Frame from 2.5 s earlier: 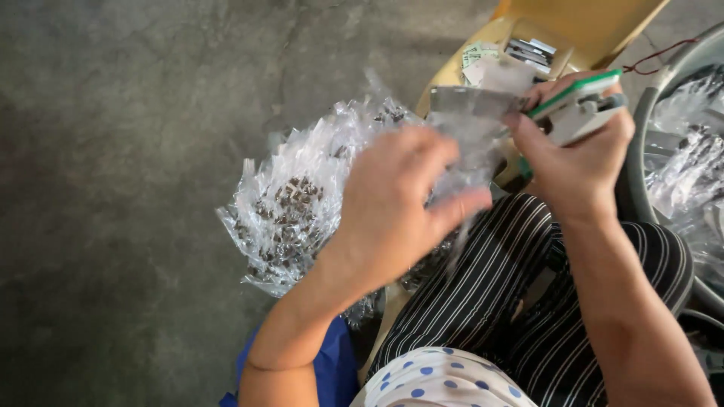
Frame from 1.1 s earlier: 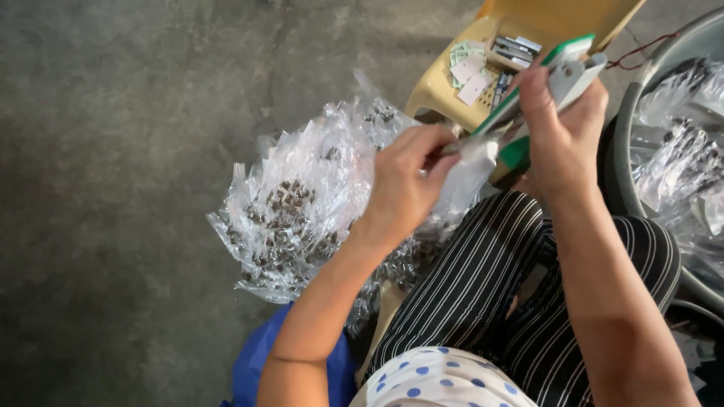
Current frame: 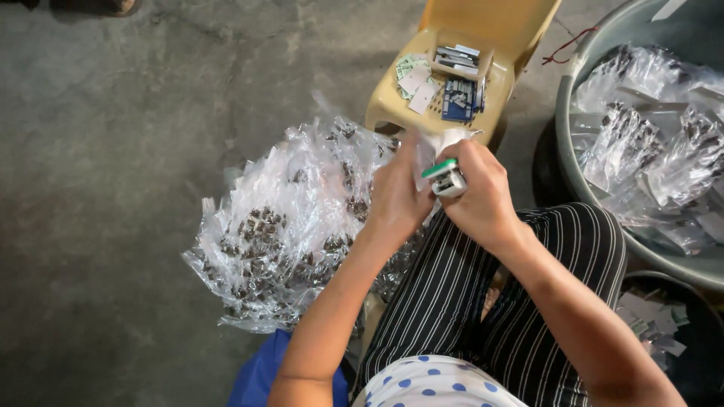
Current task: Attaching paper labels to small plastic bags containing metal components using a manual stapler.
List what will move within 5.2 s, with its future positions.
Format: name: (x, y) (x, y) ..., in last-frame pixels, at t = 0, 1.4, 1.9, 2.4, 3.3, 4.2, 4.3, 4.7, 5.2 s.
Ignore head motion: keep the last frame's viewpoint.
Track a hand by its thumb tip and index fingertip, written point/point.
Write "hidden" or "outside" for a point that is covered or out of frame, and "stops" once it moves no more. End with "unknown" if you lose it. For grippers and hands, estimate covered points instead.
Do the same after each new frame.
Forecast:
green and white stapler: (446, 179) hidden hidden (651, 146) (516, 181) (462, 157) (429, 167) (430, 153) (439, 171)
green paper label: hidden hidden (401, 74) (409, 82) (484, 172) (413, 181) (385, 189) (361, 179) (380, 192)
small clear bag of metal parts: hidden hidden hidden hidden hidden (333, 205) (340, 203) (370, 201) (377, 228)
left hand: (435, 186)/(417, 137) (420, 132)/(418, 124) (406, 96)/(396, 77) (417, 91)/(414, 85) (366, 201)/(368, 190) (334, 174)/(326, 182) (338, 173)/(333, 180) (366, 196)/(306, 148) (380, 211)/(379, 194)

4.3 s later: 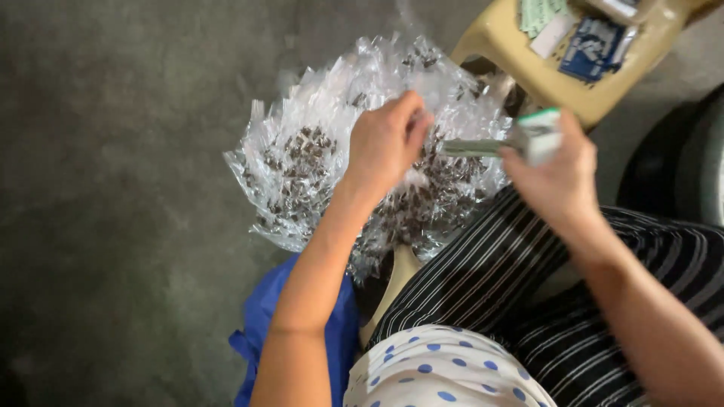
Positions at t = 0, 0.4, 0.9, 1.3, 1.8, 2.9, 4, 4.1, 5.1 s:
green and white stapler: (539, 136) (592, 131) (595, 159) (554, 101) (581, 112) (638, 127) (653, 120) (648, 121) (568, 103)
green paper label: (473, 148) (476, 139) (498, 163) (472, 160) (496, 114) (560, 129) (532, 116) (528, 117) (494, 106)
small clear bag of metal parts: (421, 153) (477, 169) (477, 204) (477, 198) (483, 156) (530, 139) (499, 170) (503, 159) (480, 152)
small clear bag of metal parts: hidden hidden hidden hidden hidden (384, 114) (505, 152) (508, 147) (480, 150)
left hand: (429, 116)/(420, 123) (485, 166)/(434, 84) (486, 184)/(503, 168) (493, 170)/(479, 159) (499, 137)/(493, 114) (385, 124)/(383, 125) (500, 147)/(520, 132) (499, 155)/(510, 128) (477, 119)/(480, 114)
right hand: (506, 148)/(528, 130) (528, 144)/(556, 117) (523, 168)/(556, 143) (543, 69)/(538, 97) (524, 122)/(554, 96) (592, 119)/(636, 107) (562, 119)/(616, 90) (557, 124)/(603, 98) (632, 51)/(601, 65)

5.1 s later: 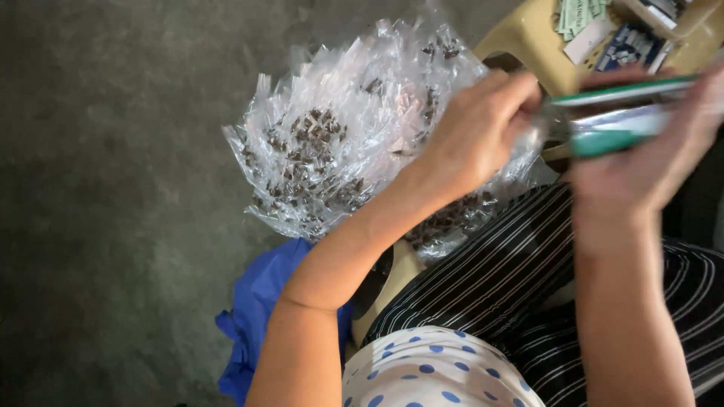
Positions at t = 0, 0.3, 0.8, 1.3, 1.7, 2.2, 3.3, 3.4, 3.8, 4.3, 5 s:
green and white stapler: (622, 116) (635, 100) (650, 152) (640, 133) (659, 109) (716, 151) outside outside (692, 62) (696, 70) (664, 65)
green paper label: (543, 111) (522, 85) (616, 110) (544, 120) (559, 100) (547, 134) (575, 114) (588, 120) (555, 131) stops
small clear bag of metal parts: (520, 158) (502, 127) (540, 129) (512, 139) (537, 150) (549, 188) (554, 167) (564, 173) (542, 186) (539, 171) (549, 187)
small clear bag of metal parts: (520, 156) (502, 123) (540, 129) hidden hidden hidden hidden hidden hidden hidden hidden
small clear bag of metal parts: hidden hidden hidden (397, 122) (536, 100) (567, 155) (554, 167) (564, 173) (542, 186) (539, 171) (549, 187)
left hand: (521, 122)/(527, 118) (499, 91)/(514, 72) (358, 150)/(361, 156) (400, 91)/(386, 107) (523, 129)/(479, 143) (588, 149)/(614, 115) (547, 130)/(570, 111) (559, 130)/(567, 119) (556, 162)/(547, 124) (525, 136)/(523, 142) (568, 155)/(549, 151)
right hand: (710, 69)/(665, 79) (569, 101)/(596, 82) (641, 122)/(663, 110) (581, 126)/(616, 113) (574, 109)/(630, 89) (603, 139)/(682, 128) outside outside outside/(663, 58) outside/(711, 29) (679, 8)/(639, 74)

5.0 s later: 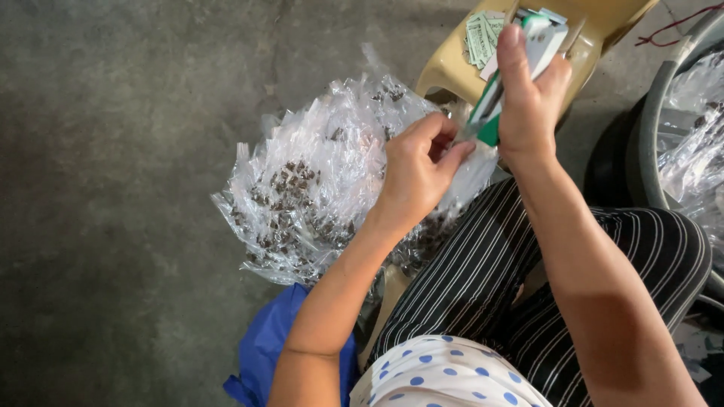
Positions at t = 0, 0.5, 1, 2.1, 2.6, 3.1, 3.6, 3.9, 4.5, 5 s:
green and white stapler: (518, 70) (559, 112) (543, 114) hidden hidden (653, 143) (628, 128) (607, 126) (566, 122) (551, 109)
green paper label: (462, 130) (482, 101) (492, 131) hidden hidden hidden hidden hidden hidden hidden
small clear bag of metal parts: (469, 175) (470, 143) (455, 139) hidden hidden hidden hidden hidden hidden hidden
green paper label: hidden hidden hidden hidden (467, 56) (491, 85) (606, 79) (572, 97) (511, 129) (458, 115)
small clear bag of metal parts: hidden hidden hidden hidden hidden hidden hidden (439, 132) (456, 114) (464, 136)
left hand: (476, 148)/(460, 148) (490, 142)/(450, 82) (472, 134)/(470, 97) (482, 114)/(481, 106) (483, 89)/(472, 75) (502, 107)/(496, 74) (465, 103)/(468, 96) (438, 138)/(435, 136) (443, 126)/(440, 128) (470, 140)/(441, 85)
right hand: (508, 32)/(508, 79) (512, 122)/(530, 105) (517, 133)/(531, 116) unknown

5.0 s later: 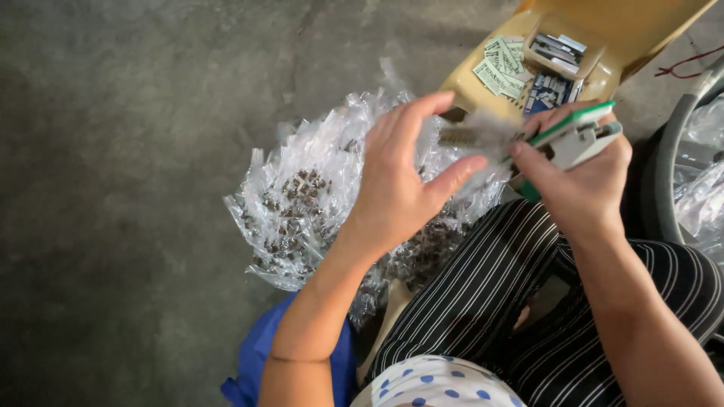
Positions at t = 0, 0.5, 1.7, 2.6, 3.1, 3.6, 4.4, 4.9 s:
green and white stapler: (571, 138) (567, 150) (568, 140) (584, 154) (498, 162) (540, 133) (516, 114) (518, 129)
green paper label: (475, 137) (491, 153) (510, 130) (521, 145) (449, 169) (453, 143) (453, 158) (466, 151)
small clear bag of metal parts: (481, 158) (476, 206) (483, 146) (490, 158) (449, 193) (454, 176) (458, 193) (464, 188)
small clear bag of metal parts: hidden hidden hidden (373, 189) (392, 176) (444, 155) (458, 193) (464, 188)
left hand: (488, 165)/(461, 108) (476, 172)/(494, 153) (385, 132)/(390, 134) (381, 209)/(377, 205) (395, 153)/(389, 159) (439, 169)/(407, 122) (448, 169)/(448, 165) (457, 159)/(459, 152)
right hand: (515, 146)/(542, 126) (523, 157)/(546, 134) (539, 132)/(554, 119) (544, 148)/(572, 137) (469, 168)/(488, 157) (482, 142)/(510, 122) (512, 86)/(497, 111) (552, 88)/(516, 100)

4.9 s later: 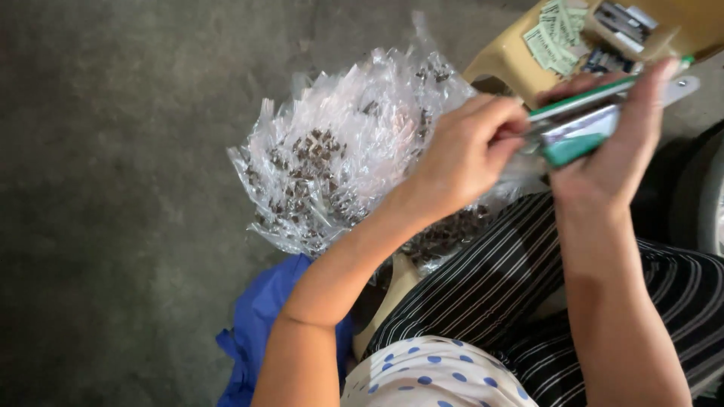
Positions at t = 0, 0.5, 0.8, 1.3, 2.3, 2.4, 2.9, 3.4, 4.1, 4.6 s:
green and white stapler: (600, 115) (634, 99) (601, 109) (626, 123) (675, 165) (672, 163) (579, 149) (667, 151) (720, 126) (643, 70)
green paper label: (526, 133) (489, 101) (523, 98) (545, 105) (589, 141) (583, 142) (505, 141) (538, 135) (538, 120) (536, 130)
small clear bag of metal parts: (515, 175) (483, 129) (498, 131) (517, 134) (552, 159) (550, 159) (501, 175) (537, 174) (526, 171) (523, 172)
small clear bag of metal parts: (515, 175) (483, 129) (498, 131) (517, 134) hidden hidden hidden hidden hidden hidden
small clear bag of metal parts: hidden hidden hidden hidden (400, 163) (405, 167) (508, 125) (550, 147) (526, 171) (523, 172)
left hand: (511, 141)/(517, 133) (464, 105)/(457, 122) (460, 113)/(461, 95) (384, 176)/(388, 189) (399, 168)/(392, 166) (401, 157)/(402, 158) (522, 159)/(515, 155) (569, 157)/(583, 79) (524, 149)/(544, 131) (526, 156)/(521, 132)
right hand: (661, 69)/(603, 79) (597, 93)/(603, 84) (549, 106)/(584, 95) (571, 118)/(602, 114) (621, 156)/(667, 149) (617, 155)/(662, 144) (529, 148)/(549, 141) (586, 150)/(634, 134) (663, 101)/(686, 92) (625, 38)/(612, 67)

